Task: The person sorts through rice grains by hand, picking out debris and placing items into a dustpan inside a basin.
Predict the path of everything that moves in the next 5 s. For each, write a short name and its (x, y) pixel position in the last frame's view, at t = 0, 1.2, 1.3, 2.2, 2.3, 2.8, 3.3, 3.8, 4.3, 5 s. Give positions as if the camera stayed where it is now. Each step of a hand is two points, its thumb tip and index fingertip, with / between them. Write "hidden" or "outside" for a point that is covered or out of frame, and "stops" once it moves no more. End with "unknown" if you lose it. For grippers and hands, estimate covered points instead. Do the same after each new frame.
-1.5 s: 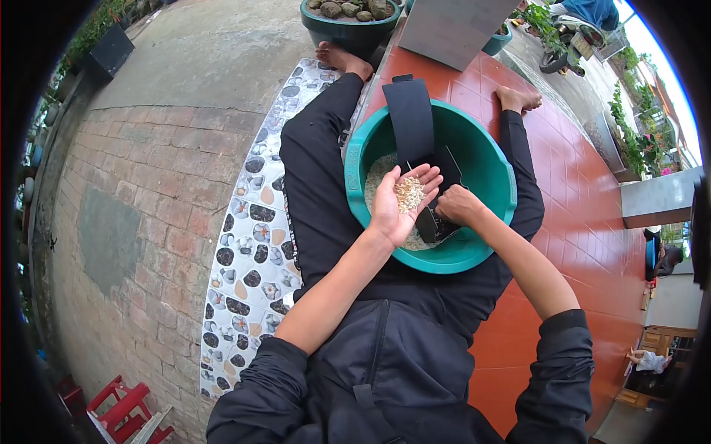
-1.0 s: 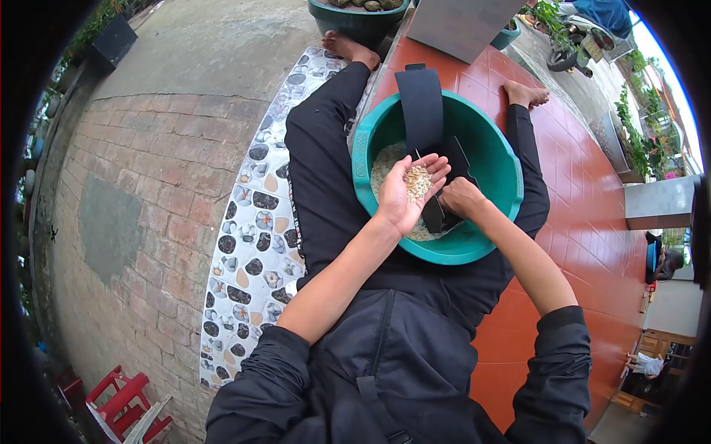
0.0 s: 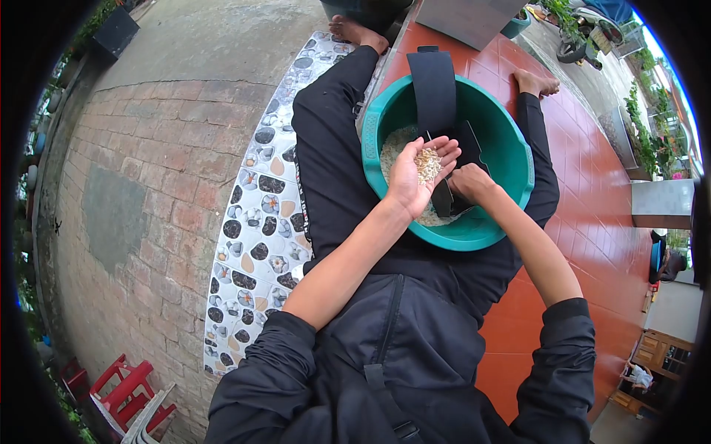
right hand: (457, 186)/(462, 190) (456, 199)/(460, 200) (464, 190)/(465, 191) (463, 184)/(461, 178) (462, 185)/(461, 178) (460, 184)/(460, 177) (458, 179)/(458, 171) (458, 181)/(459, 175) (460, 177)/(460, 170) (455, 175)/(455, 170)

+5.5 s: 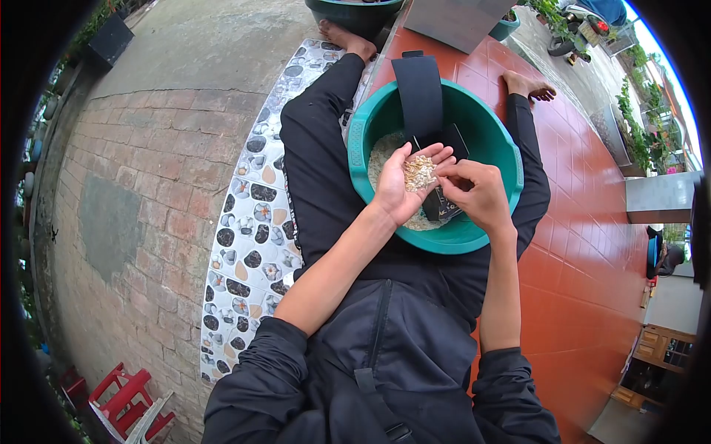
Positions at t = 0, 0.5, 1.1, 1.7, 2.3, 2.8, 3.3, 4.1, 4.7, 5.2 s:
left hand: (407, 144)/(441, 144) (406, 144)/(438, 144) (405, 143)/(437, 144) (404, 144)/(439, 143) (405, 145)/(441, 144) (407, 145)/(442, 145) (407, 145)/(442, 145) (400, 143)/(426, 137) (403, 144)/(432, 140) (406, 145)/(435, 143)
right hand: (447, 182)/(444, 175) (469, 177)/(466, 178) (474, 175)/(477, 177) (443, 172)/(442, 165) (443, 171)/(444, 164) (441, 168)/(440, 161) (439, 168)/(440, 161) (470, 180)/(471, 178) (445, 175)/(445, 176) (441, 172)/(443, 174)

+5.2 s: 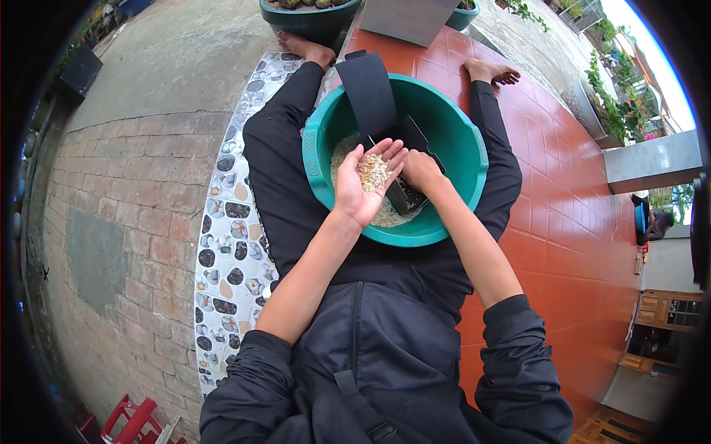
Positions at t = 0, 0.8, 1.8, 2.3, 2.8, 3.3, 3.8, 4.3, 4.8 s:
right hand: (405, 168)/(409, 170) (420, 171)/(420, 169) (391, 165)/(392, 163) (389, 164)/(389, 160) (386, 161)/(387, 157) (385, 160)/(387, 157) (420, 171)/(422, 164) (415, 187)/(414, 182) (391, 172)/(390, 162)

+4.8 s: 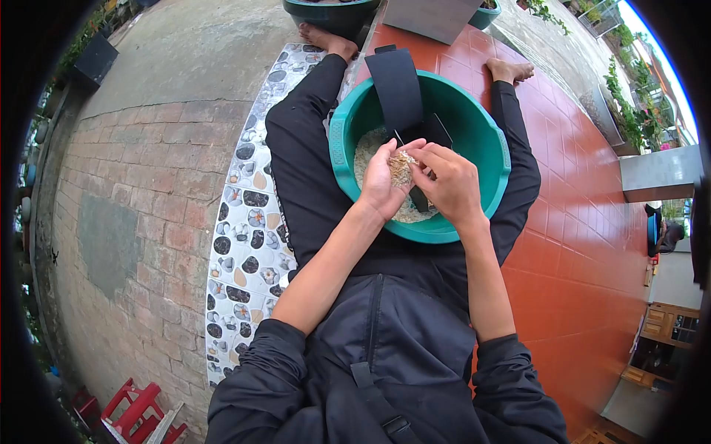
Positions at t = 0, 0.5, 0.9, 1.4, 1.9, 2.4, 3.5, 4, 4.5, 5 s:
right hand: (416, 166)/(416, 156) (415, 166)/(413, 156) (417, 169)/(415, 160) (415, 168)/(414, 161) (415, 169)/(414, 160) (456, 158)/(453, 157) (427, 170)/(431, 176) (426, 169)/(430, 174) (437, 166)/(439, 169) (426, 172)/(430, 177)

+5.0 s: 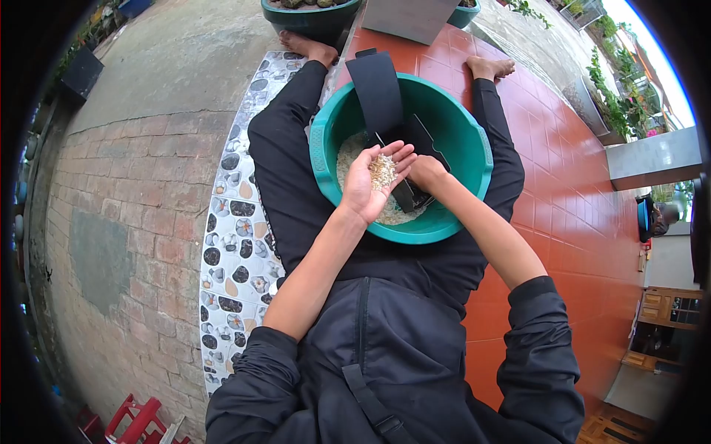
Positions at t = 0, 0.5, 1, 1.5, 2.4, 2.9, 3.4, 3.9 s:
handful of rice grains: (382, 171) (380, 170) (370, 165) (371, 165) (362, 160) (364, 161) (365, 162) (375, 166)
left hand: (378, 147)/(402, 143) (376, 146)/(399, 142) (361, 141)/(384, 131) (353, 139)/(384, 129) (331, 140)/(362, 120) (331, 139)/(368, 121) (333, 138)/(372, 122) (361, 143)/(390, 132)
right hand: (409, 173)/(413, 178) (425, 169)/(427, 168) (407, 192)/(404, 185) (409, 178)/(410, 177) (400, 180)/(401, 176) (386, 171)/(386, 164) (386, 172)/(386, 163) (415, 168)/(416, 162)

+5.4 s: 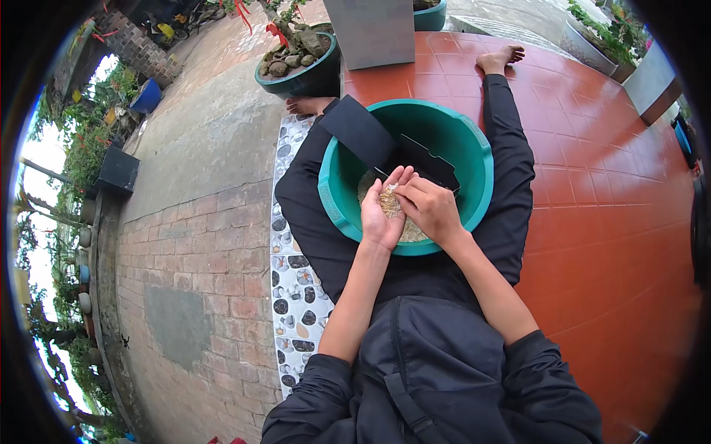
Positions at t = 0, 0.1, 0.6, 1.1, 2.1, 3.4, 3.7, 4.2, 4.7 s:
right hand: (401, 197)/(402, 194) (403, 197)/(403, 194) (429, 172)/(429, 170) (411, 189)/(412, 184) (400, 206)/(400, 199) (416, 187)/(414, 185) (407, 201)/(408, 196) stops

